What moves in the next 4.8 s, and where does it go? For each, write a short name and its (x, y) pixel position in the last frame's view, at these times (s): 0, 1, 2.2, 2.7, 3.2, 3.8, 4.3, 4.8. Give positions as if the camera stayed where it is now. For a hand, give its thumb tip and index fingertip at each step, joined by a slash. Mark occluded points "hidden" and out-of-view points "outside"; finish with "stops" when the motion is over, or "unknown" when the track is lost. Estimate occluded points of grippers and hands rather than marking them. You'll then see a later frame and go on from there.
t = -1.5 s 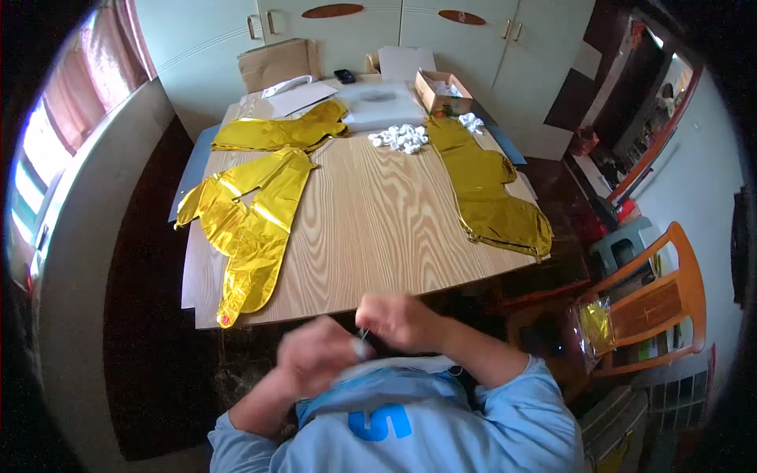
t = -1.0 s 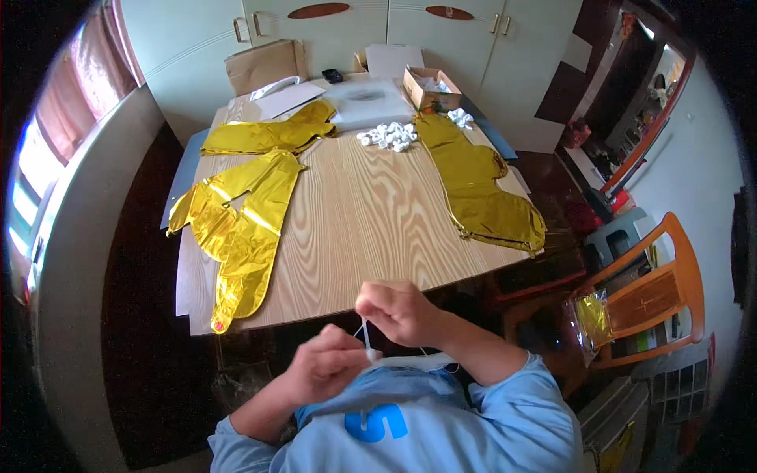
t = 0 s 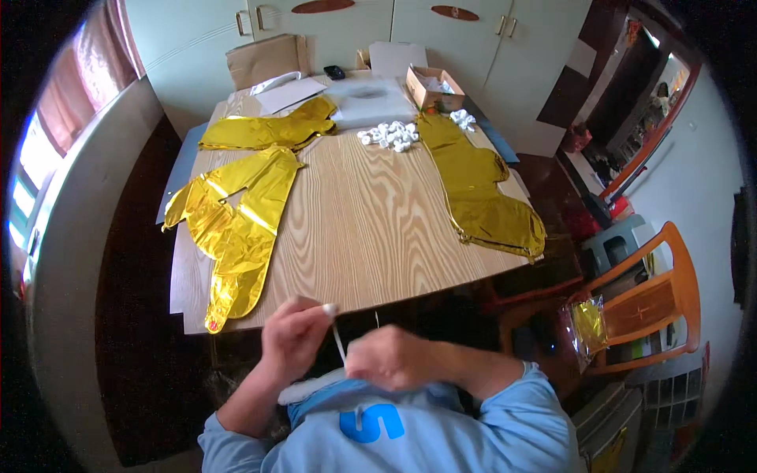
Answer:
small white ribbon roll: (330, 310) (355, 340) (355, 321) (345, 329) (342, 292) (345, 303) (358, 303) (362, 302)
left hand: (337, 329)/(342, 321) (344, 343)/(352, 336) (352, 334)/(356, 326) (339, 332)/(345, 335) (338, 300)/(350, 296) (346, 310)/(346, 312) (357, 314)/(362, 313) (358, 308)/(363, 305)
right hand: (355, 367)/(360, 363) (352, 329)/(354, 327) (357, 339)/(370, 331) (380, 318)/(383, 309) (354, 313)/(352, 299) (373, 288)/(377, 281) (369, 314)/(365, 297) (372, 308)/(373, 292)

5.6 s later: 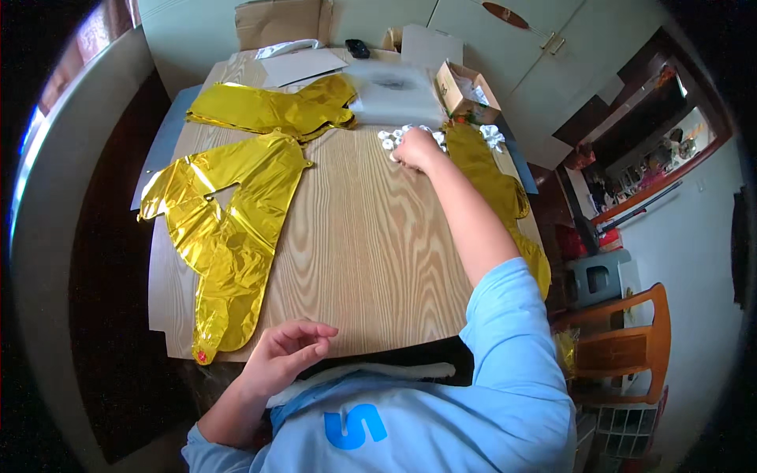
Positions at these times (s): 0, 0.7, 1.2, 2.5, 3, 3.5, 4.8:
thin pile of grey cardboard sheets: (303, 65) (303, 65) (303, 65) (300, 72) (302, 71) (292, 78) (292, 75)
left hand: (324, 346)/(333, 330) (286, 328)/(291, 315) (349, 292)/(358, 270) (267, 95)/(270, 90) (269, 90)/(271, 75) (265, 101)/(261, 89) (299, 108)/(296, 100)
right hand: (399, 154)/(404, 158) (445, 146)/(454, 155) (439, 83)/(442, 75) (350, 76)/(357, 70) (332, 67)/(346, 61) (320, 84)/(329, 74) (339, 101)/(336, 89)

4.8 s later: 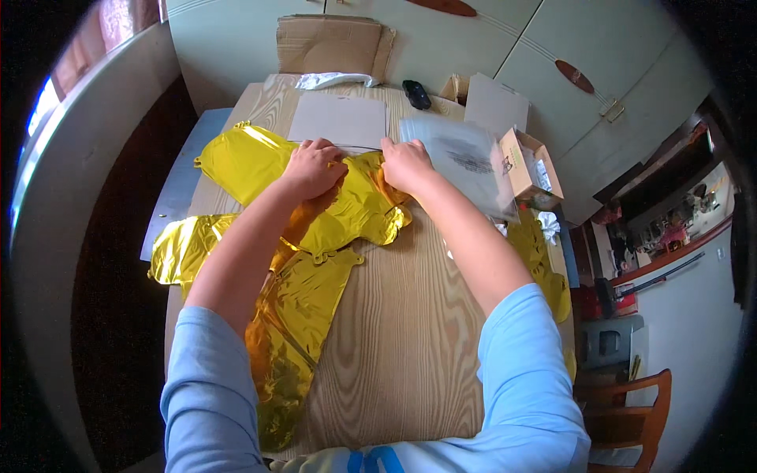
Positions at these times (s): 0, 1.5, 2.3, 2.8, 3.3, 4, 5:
thick stack of grey cardboard sheets: (497, 104) (497, 104) (489, 106) (496, 108) (519, 106) (572, 212) (443, 398)
gold foil number balloon: (315, 194) (305, 171) stops
left hand: (345, 168)/(341, 155) (450, 133)/(443, 121) (464, 113)/(459, 109) (481, 111)/(472, 105) (502, 100)/(502, 93) (505, 227)/(509, 187) (387, 403)/(386, 387)
right hand: (392, 165)/(390, 147) (513, 124)/(521, 113) (518, 129)/(525, 122) (514, 130)/(518, 126) (535, 117)/(543, 114) (610, 234)/(603, 213) (461, 407)/(475, 376)

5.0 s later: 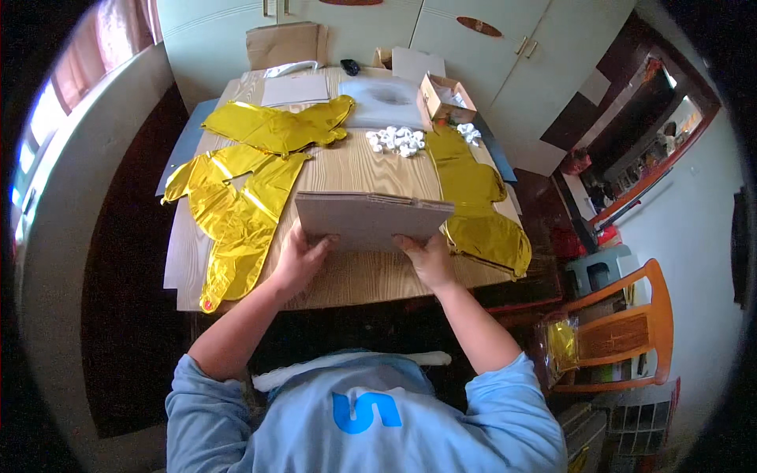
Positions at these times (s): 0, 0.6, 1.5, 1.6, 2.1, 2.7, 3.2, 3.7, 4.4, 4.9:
thick stack of grey cardboard sheets: (371, 221) (364, 191) (393, 185) (394, 178) (389, 191) (390, 255) (359, 267) (345, 268) (297, 267) (313, 267)
left hand: (331, 236)/(328, 221) (353, 245)/(343, 227) (352, 201)/(344, 185) (352, 202)/(344, 183) (348, 218)/(343, 196) (315, 226)/(324, 231) (276, 252)/(287, 254) (266, 266)/(272, 264) (212, 304)/(214, 307) (199, 361)/(196, 364)
right hand: (396, 240)/(406, 219) (406, 232)/(398, 202) (406, 206)/(413, 185) (406, 205)/(412, 186) (399, 217)/(409, 194) (409, 275)/(415, 236) (386, 290)/(393, 255) (371, 292)/(377, 255) (333, 296)/(337, 262) (349, 288)/(353, 254)

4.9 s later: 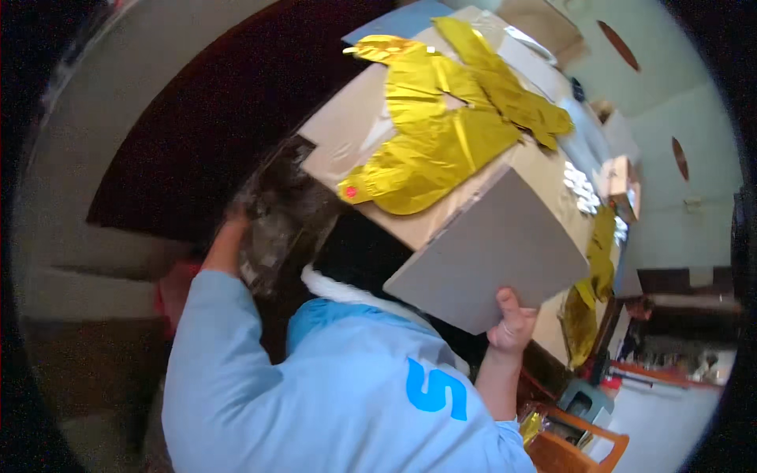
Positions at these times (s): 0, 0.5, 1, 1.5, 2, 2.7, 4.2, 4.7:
thick stack of grey cardboard sheets: (490, 251) (497, 267) (496, 279) (490, 283) (502, 278) (501, 277) (497, 273) (490, 275)
small cardboard scraps: hidden hidden hidden hidden (464, 246) (467, 246) (435, 249) hidden
left hand: (252, 211)/(246, 212) (309, 194)/(304, 156) (462, 256)/(459, 255) (451, 253)/(450, 254) (452, 259)/(450, 261) (453, 263)/(451, 261) (437, 266)/(430, 268) (359, 248)/(354, 243)
right hand: (501, 293)/(520, 265) (510, 305)/(523, 271) (499, 316)/(521, 285) (491, 318)/(517, 293) (502, 318)/(527, 290) (503, 316)/(527, 289) (501, 311)/(523, 281) (502, 315)/(510, 286)

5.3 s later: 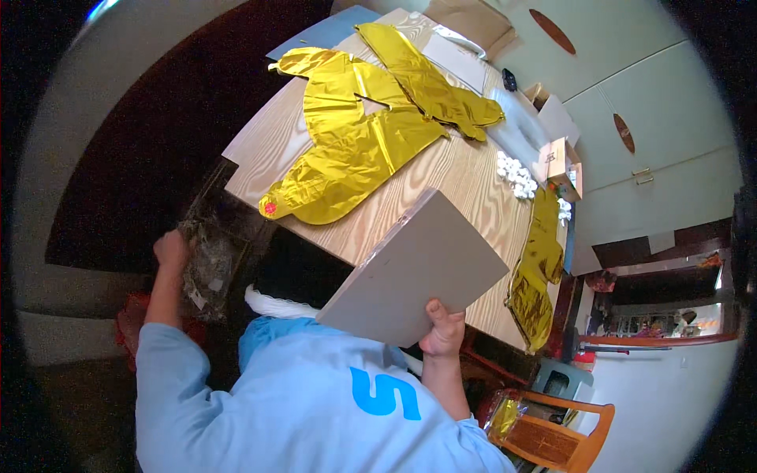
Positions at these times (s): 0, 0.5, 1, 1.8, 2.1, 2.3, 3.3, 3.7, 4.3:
thick stack of grey cardboard sheets: (414, 270) (410, 279) (419, 284) (417, 282) (415, 281) (430, 271) (429, 308) stops
left hand: (184, 255)/(178, 245) (362, 246)/(363, 233) (364, 257)/(360, 254) (373, 249)/(375, 245) (353, 241)/(345, 240) (223, 166)/(232, 143) (395, 308)/(406, 304) (389, 316)/(390, 309) (392, 322)/(383, 316)
right hand: (433, 304)/(441, 276) (418, 316)/(440, 286) (426, 321)/(450, 290) (426, 317)/(448, 285) (420, 318)/(448, 287) (442, 308)/(452, 281) (441, 328)/(433, 301) (448, 339)/(448, 306) (421, 333)/(431, 304)

